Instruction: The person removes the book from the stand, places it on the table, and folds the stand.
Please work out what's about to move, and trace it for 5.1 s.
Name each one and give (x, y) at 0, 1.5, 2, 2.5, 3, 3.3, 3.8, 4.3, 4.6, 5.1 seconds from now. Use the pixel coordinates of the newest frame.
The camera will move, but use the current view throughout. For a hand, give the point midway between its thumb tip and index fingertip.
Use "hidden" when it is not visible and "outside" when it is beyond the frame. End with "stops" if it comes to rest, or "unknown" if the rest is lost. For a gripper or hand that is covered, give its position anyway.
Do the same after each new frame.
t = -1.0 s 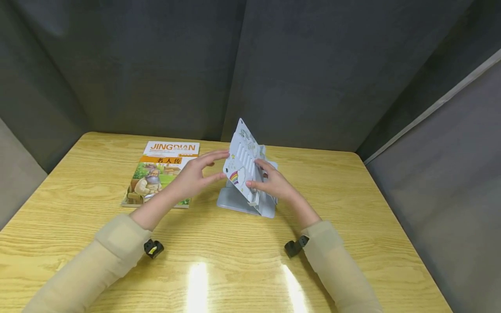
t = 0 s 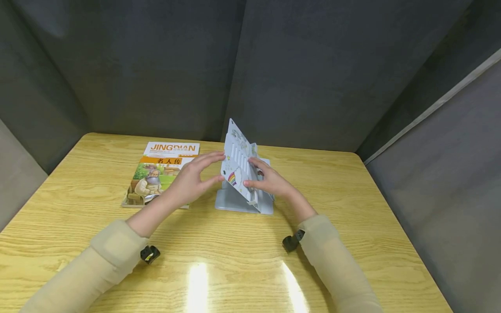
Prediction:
light blue folding book stand: (243, 170) (245, 170) (247, 170) (249, 171) (251, 172) (253, 173) (255, 174) (256, 174) (257, 174) (253, 175)
left hand: (233, 167) (237, 160) (242, 159) (244, 159) (238, 160) (237, 164) (237, 173) (237, 176) (236, 176) (232, 176)
right hand: (254, 171) (253, 180) (254, 178) (258, 178) (263, 179) (266, 178) (273, 178) (277, 178) (279, 177) (275, 177)

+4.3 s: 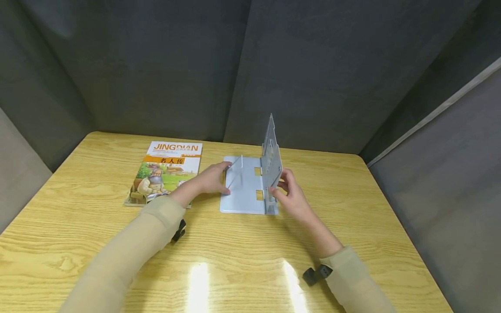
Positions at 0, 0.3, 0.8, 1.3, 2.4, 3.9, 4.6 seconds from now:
left hand: (239, 176) (239, 177) (235, 177) (236, 178) (238, 180) (230, 175) (225, 162)
right hand: (280, 179) (282, 178) (277, 178) (277, 178) (277, 178) (273, 178) (262, 179)

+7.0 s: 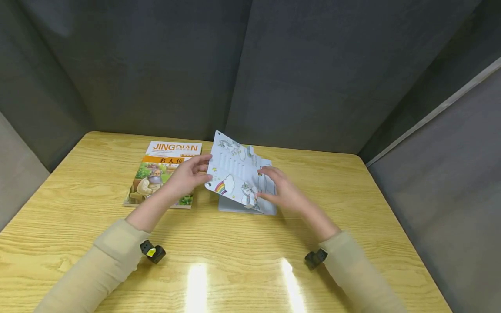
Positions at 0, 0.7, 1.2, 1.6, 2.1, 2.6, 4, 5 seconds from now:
left hand: (221, 165) (217, 170) (215, 173) (214, 176) (214, 181) (216, 185) (235, 180) (259, 200)
right hand: (264, 182) (274, 176) stops

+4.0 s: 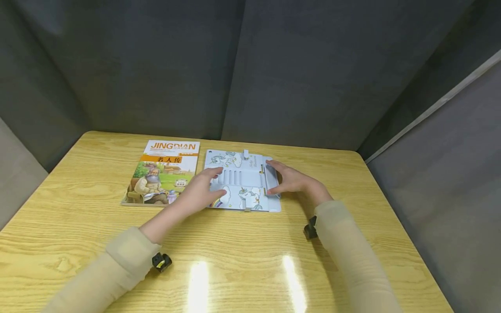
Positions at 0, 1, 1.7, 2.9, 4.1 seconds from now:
left hand: (233, 179) (257, 199) (257, 202) (256, 163) (253, 153)

